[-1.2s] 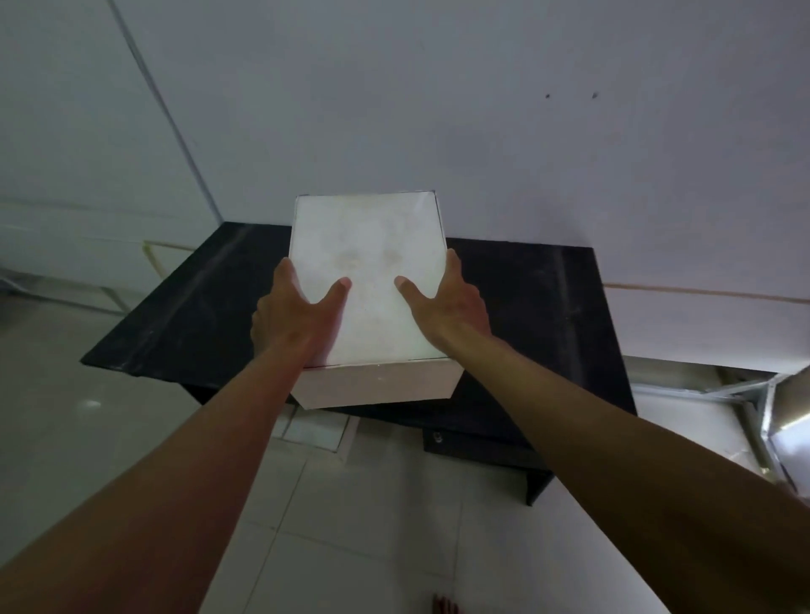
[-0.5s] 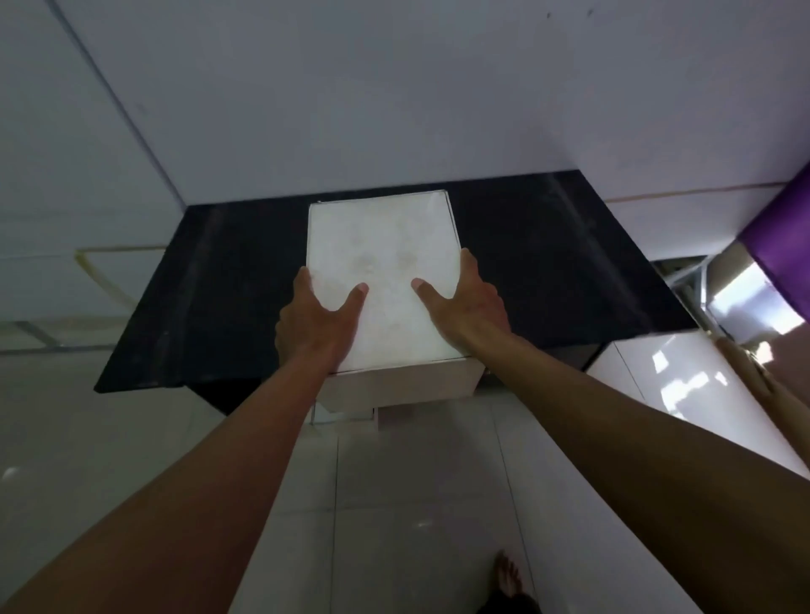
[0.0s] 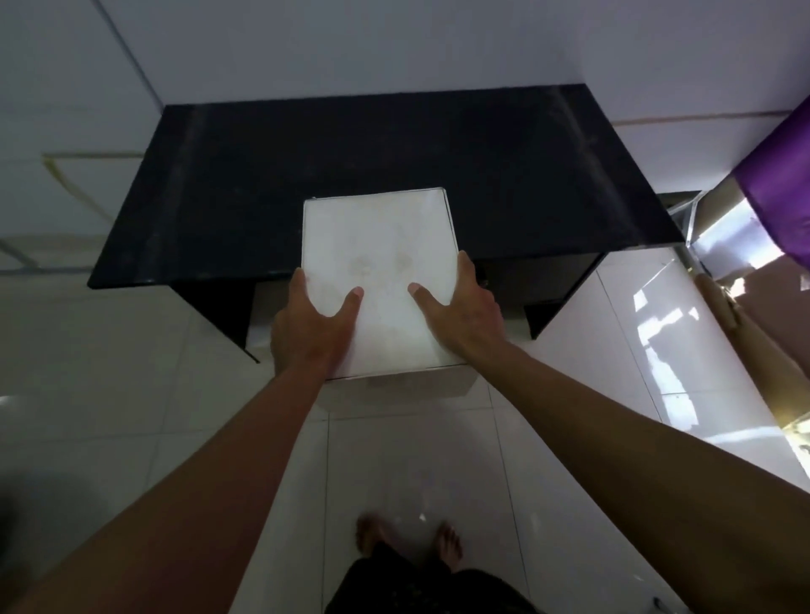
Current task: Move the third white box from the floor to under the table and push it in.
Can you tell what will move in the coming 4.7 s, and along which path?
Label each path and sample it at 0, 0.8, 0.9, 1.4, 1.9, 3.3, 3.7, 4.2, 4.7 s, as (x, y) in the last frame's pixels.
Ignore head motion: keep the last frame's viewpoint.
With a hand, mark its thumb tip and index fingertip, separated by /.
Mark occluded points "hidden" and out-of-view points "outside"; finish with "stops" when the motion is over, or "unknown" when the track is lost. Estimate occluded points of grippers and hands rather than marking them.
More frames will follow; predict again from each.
white box: (385, 286) (379, 376) (385, 377) (398, 372) (397, 374) (401, 351) (398, 334) (393, 313) (392, 311)
left hand: (354, 288)/(303, 271) (363, 378)/(326, 362) (371, 378)/(337, 363) (388, 374)/(363, 362) (389, 376)/(367, 364) (392, 383)/(391, 361) (387, 365)/(387, 346) (386, 342)/(385, 325) (385, 337)/(384, 320)
right hand: (410, 283)/(455, 253) (401, 378)/(436, 357) (405, 379)/(438, 360) (412, 373)/(434, 359) (410, 376)/(429, 363) (402, 384)/(404, 363) (398, 364)/(400, 343) (396, 341)/(398, 323) (395, 337)/(397, 318)

